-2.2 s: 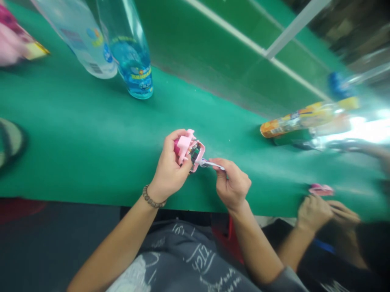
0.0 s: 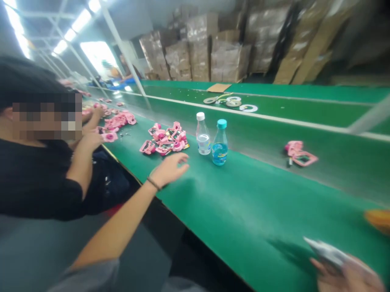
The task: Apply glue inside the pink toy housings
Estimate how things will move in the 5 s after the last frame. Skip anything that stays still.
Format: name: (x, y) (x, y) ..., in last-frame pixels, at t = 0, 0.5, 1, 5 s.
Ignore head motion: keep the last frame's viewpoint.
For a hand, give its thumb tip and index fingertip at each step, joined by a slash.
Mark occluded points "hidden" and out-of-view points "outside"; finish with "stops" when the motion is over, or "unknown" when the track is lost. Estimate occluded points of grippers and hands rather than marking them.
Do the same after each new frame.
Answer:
white glue tube: (329, 253) (331, 253) (317, 246) (284, 200)
pink toy camera housing: hidden hidden (177, 138) (257, 221)
left hand: (188, 167)/(190, 161) (182, 148)/(184, 137) (183, 150)/(185, 137) (255, 214)/(243, 195)
right hand: (341, 261)/(341, 257) (341, 256)/(340, 255) (327, 246)/(327, 245) (299, 200)/(295, 204)

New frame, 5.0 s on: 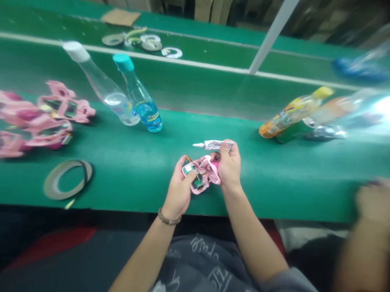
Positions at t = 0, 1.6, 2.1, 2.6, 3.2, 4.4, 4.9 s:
white glue tube: (216, 145) (229, 156) (223, 149) (219, 148) stops
left hand: (197, 169)/(186, 156) (208, 177)/(184, 159) (210, 177)/(187, 157) (213, 174)/(187, 150) (205, 176)/(193, 158) (202, 165)/(198, 155) (211, 178)/(205, 161)
right hand: (225, 139)/(223, 144) (244, 159)/(239, 160) (238, 148)/(234, 150) (231, 146)/(228, 148) (232, 145)/(229, 149) (237, 144)/(233, 145) (236, 143)/(231, 145)

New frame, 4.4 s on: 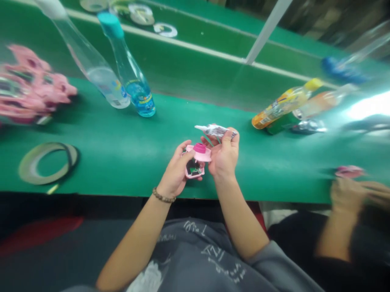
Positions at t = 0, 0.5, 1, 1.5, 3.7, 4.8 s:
white glue tube: (216, 131) (215, 131) (219, 144) (227, 147) (218, 148) (237, 162)
pink toy camera housing: (197, 160) (199, 161) (203, 160) (203, 153) (206, 150) (209, 151)
left hand: (196, 150)/(192, 141) (205, 162)/(199, 147) (204, 158)/(196, 142) (210, 157)/(193, 136) (207, 158)/(197, 137) (210, 166)/(193, 139)
right hand: (231, 129)/(227, 131) (231, 127)/(226, 130) (233, 142)/(229, 145) (240, 145)/(237, 148) (221, 151)/(219, 148) (239, 162)/(240, 159)

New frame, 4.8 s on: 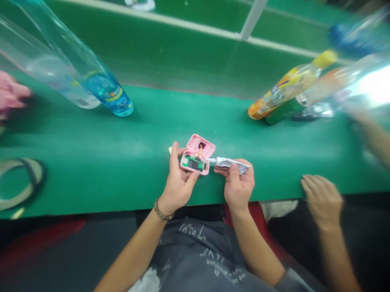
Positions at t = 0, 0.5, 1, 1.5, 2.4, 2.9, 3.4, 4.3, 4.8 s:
white glue tube: (230, 165) (232, 166) (226, 168) (219, 172) (230, 171) (209, 170) (206, 173) (221, 154) (214, 156)
pink toy camera housing: (197, 156) (200, 153) (199, 153) (197, 154) (197, 157) (195, 156) (195, 156) (202, 149) (202, 148)
left hand: (199, 173)/(177, 143) (202, 171)/(182, 143) (203, 171)/(182, 143) (205, 171)/(184, 142) (204, 170)/(184, 143) (204, 171)/(186, 144) (203, 171)/(187, 144) (199, 178)/(190, 152) (201, 175)/(191, 151)
right hand: (233, 165)/(235, 161) (233, 168)/(236, 163) (227, 173)/(230, 166) (223, 178)/(221, 173) (229, 177)/(234, 171) (212, 177)/(211, 172) (209, 181)/(206, 178) (225, 154)/(223, 151) (217, 156)/(215, 152)

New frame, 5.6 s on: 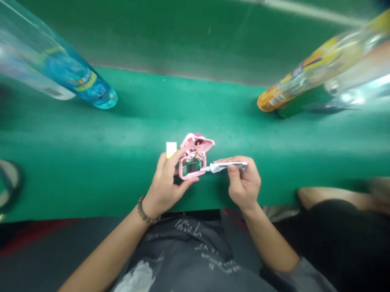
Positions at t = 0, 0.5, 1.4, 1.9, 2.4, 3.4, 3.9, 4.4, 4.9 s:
white glue tube: (225, 166) (221, 165) (294, 171) (297, 190) (228, 204) outside outside outside (142, 168)
pink toy camera housing: (195, 157) (196, 157) (254, 165) (294, 173) (269, 201) hidden hidden hidden hidden
pink toy camera housing: hidden hidden hidden hidden outside outside outside outside (125, 162)
left hand: (197, 179)/(186, 148) (196, 180)/(184, 149) (239, 167)/(235, 140) (273, 168)/(262, 136) (104, 179)/(82, 153) outside outside outside (100, 170)/(114, 156)
right hand: (228, 168)/(228, 162) (223, 167)/(221, 162) (305, 170)/(304, 169) (307, 194)/(307, 194) (232, 205)/(238, 200) outside outside outside (143, 165)/(151, 159)

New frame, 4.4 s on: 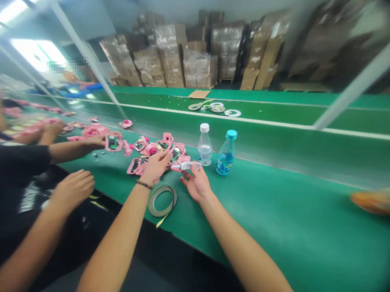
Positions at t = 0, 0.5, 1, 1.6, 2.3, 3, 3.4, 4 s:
white glue tube: (186, 166) (271, 216) (299, 213) (324, 223) (328, 231) (318, 225) (315, 224) (331, 238)
pink toy camera housing: (173, 154) (248, 208) (271, 216) (279, 225) (288, 220) (289, 222) (288, 222) (279, 217)
left hand: (174, 153)/(175, 154) (246, 207)/(243, 201) (259, 202)/(268, 203) (273, 212)/(270, 203) (288, 219)/(283, 198) (295, 225)/(284, 202) (294, 228)/(281, 204) (279, 227)/(271, 201)
right hand: (193, 163)/(193, 162) (277, 214)/(276, 213) (306, 210)/(306, 210) (334, 223)/(334, 221) (337, 240)/(336, 230) (328, 235)/(324, 223) (325, 235)/(321, 223) (344, 248)/(341, 237)

